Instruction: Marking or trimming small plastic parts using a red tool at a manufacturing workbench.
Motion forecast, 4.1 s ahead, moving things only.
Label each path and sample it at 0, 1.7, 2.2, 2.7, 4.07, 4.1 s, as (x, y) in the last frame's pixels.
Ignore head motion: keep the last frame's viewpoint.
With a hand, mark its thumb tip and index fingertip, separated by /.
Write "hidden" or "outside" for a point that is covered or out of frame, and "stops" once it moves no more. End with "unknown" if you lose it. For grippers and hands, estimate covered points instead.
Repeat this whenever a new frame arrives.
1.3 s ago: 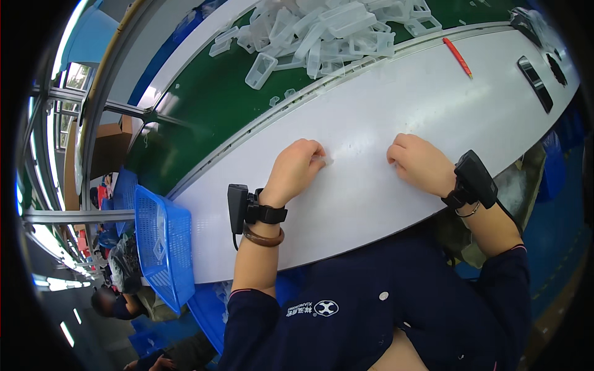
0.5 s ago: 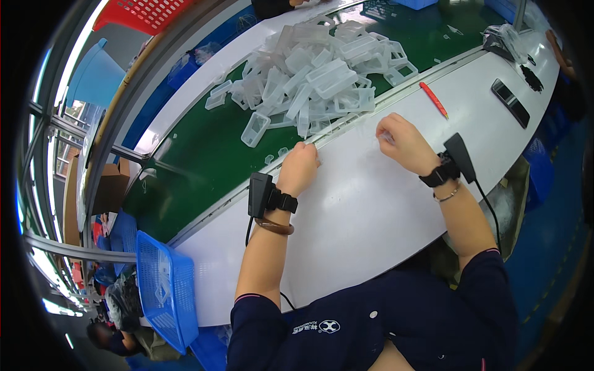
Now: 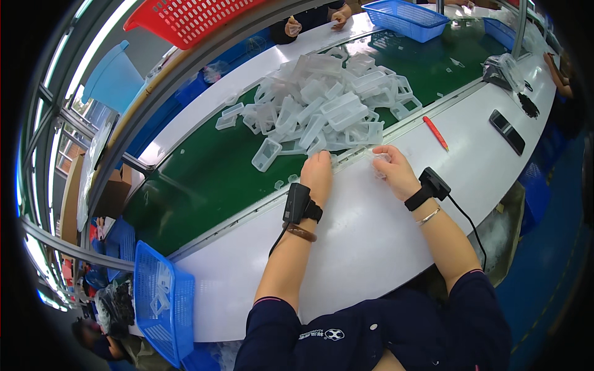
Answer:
blue perforated plastic basket: (163, 301) (163, 300) (208, 292) (226, 284) (220, 290) (222, 290)
left hand: (328, 163)/(325, 160) (182, 320)/(173, 312) (161, 304)/(156, 294) (190, 295)/(188, 281) (173, 292)/(167, 277) (175, 294)/(169, 279)

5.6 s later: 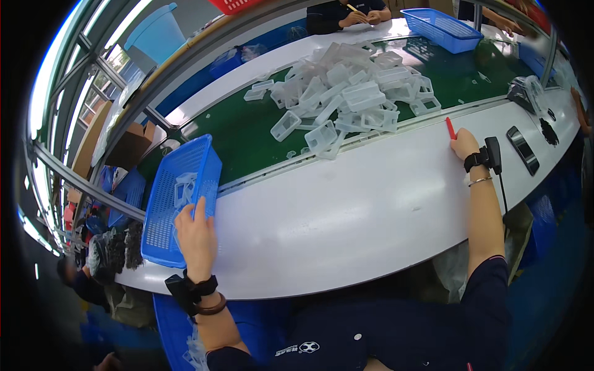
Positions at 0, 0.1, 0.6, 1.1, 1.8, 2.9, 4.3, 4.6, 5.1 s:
red craft knife: (452, 132) (450, 134) (520, 130) (327, 184) (325, 199) (331, 180) (316, 191) (318, 206) (342, 166)
translucent plastic case: (321, 137) (321, 137) (297, 137) (282, 198) (294, 210) (301, 212) (288, 205) stops
left hand: (202, 222)/(197, 203) (257, 194)/(251, 176) (303, 146)/(296, 137) (284, 205)/(280, 188) (296, 219)/(294, 200) (298, 225)/(301, 207) (296, 224)/(293, 203) (297, 224)/(294, 203) (287, 221)/(288, 199)
right hand: (452, 140)/(456, 138) (453, 142)/(456, 143) (518, 118)/(496, 92) (307, 189)/(305, 182) (309, 215)/(308, 209) (329, 175)/(324, 166) (308, 211)/(304, 207) (304, 216)/(302, 209) (341, 165)/(340, 157)

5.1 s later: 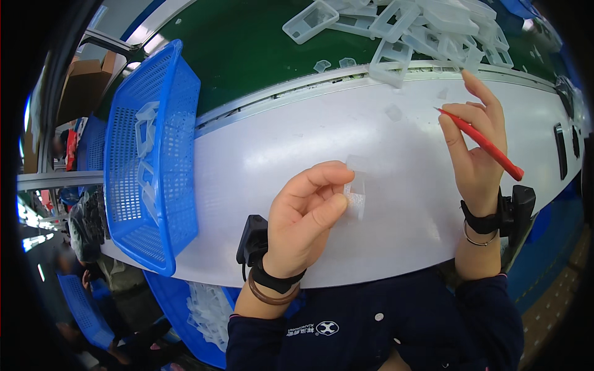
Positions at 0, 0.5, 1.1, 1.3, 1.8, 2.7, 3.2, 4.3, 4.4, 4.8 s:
red craft knife: (481, 140) (429, 201) (440, 199) (437, 207) (455, 195) (428, 191) (486, 141) (442, 176) (447, 173) (459, 167)
translucent plastic case: (355, 188) (343, 182) (368, 206) (366, 207) (377, 214) (350, 168) (304, 164) (371, 170) (376, 166) (355, 150)
left hand: (349, 209)/(345, 162) (346, 191)/(336, 162) (362, 197)/(367, 176) (362, 196)/(367, 179) (358, 201)/(360, 176) (352, 195)/(327, 157) (297, 186)/(266, 143) (362, 207)/(363, 182) (358, 206)/(358, 181) (331, 192)/(327, 167)
right hand: (447, 119)/(453, 106) (384, 217)/(378, 206) (388, 204)/(389, 187) (384, 205)/(386, 189) (406, 171)/(411, 156) (381, 196)/(378, 185) (442, 119)/(444, 112) (404, 202)/(399, 196) (409, 195)/(404, 189) (419, 181)/(414, 175)

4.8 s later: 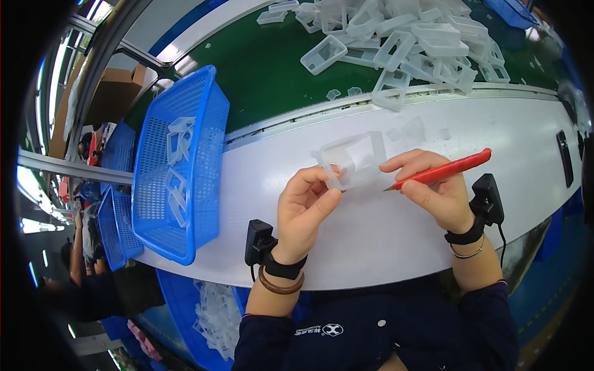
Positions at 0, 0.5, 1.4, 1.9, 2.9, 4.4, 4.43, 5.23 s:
red craft knife: (441, 172) (435, 152) (450, 147) (441, 169) (429, 190) (430, 190) (430, 190) (444, 176)
translucent plastic case: (354, 161) (263, 135) hidden hidden hidden hidden hidden hidden
translucent plastic case: (324, 55) (324, 55) (322, 55) (353, 161) (372, 190) (370, 213) (369, 213) (367, 186)
left hand: (333, 195)/(331, 175) (270, 169)/(263, 158) (308, 82)/(306, 71) (332, 142)/(335, 137) (360, 201)/(354, 167) (369, 205)/(371, 188) (369, 205)/(371, 189) (354, 193)/(350, 169)
right hand: (405, 185)/(402, 180) (405, 160)/(403, 156) (418, 146)/(416, 140) (406, 178)/(404, 172) (385, 198)/(387, 187) (387, 198)/(386, 188) (386, 198)/(386, 190) (403, 170)/(407, 158)

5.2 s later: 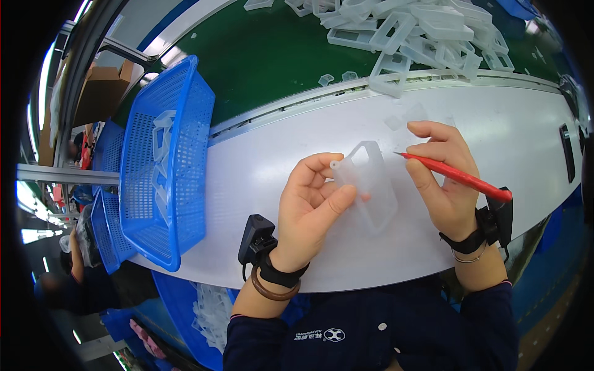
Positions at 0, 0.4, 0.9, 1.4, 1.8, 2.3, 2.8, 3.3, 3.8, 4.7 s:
red craft knife: (455, 173) (431, 188) (416, 208) (521, 125) (431, 165) (428, 213) (440, 183) (462, 148) (496, 132) (437, 147)
translucent plastic case: (367, 185) (362, 172) (350, 165) (329, 157) (342, 184) (347, 167) (282, 144) hidden hidden hidden
translucent plastic case: (390, 73) (390, 73) (390, 73) (390, 73) (390, 73) (390, 73) (390, 73) (390, 73) (398, 75) (387, 161)
left hand: (352, 191)/(346, 164) (351, 191)/(329, 156) (354, 191)/(333, 158) (302, 188)/(277, 148) (308, 204)/(298, 167) (321, 188)/(312, 198) (269, 175)/(256, 188) (249, 110)/(236, 83) (381, 93)/(375, 86) (365, 157)/(366, 134)
right hand: (407, 166)/(413, 152) (383, 198)/(384, 186) (370, 196)/(375, 184) (492, 96)/(492, 91) (414, 185)/(405, 186) (380, 236)/(382, 229) (400, 204)/(400, 196) (432, 150)/(428, 146) (466, 117)/(462, 108) (402, 152)/(397, 143)

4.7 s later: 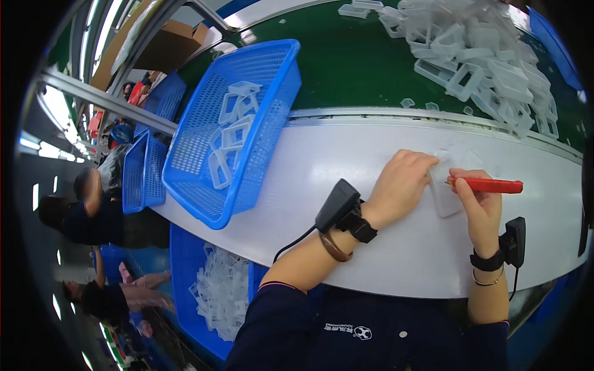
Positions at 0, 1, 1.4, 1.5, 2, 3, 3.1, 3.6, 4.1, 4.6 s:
red craft knife: (485, 185) (514, 183) (505, 194) (499, 200) (472, 202) (478, 214) (477, 214) (491, 231) (489, 214) (485, 219)
translucent plastic case: (445, 185) (422, 192) (335, 161) (400, 202) (432, 195) (434, 205) (434, 206) (439, 214) (434, 208) (436, 213)
left hand: (425, 179)/(432, 159) (420, 183)/(419, 174) (362, 151)/(363, 131) (413, 182)/(415, 163) (408, 195)/(411, 159) unknown
right hand: (458, 181)/(455, 174) (496, 170)/(494, 160) unknown

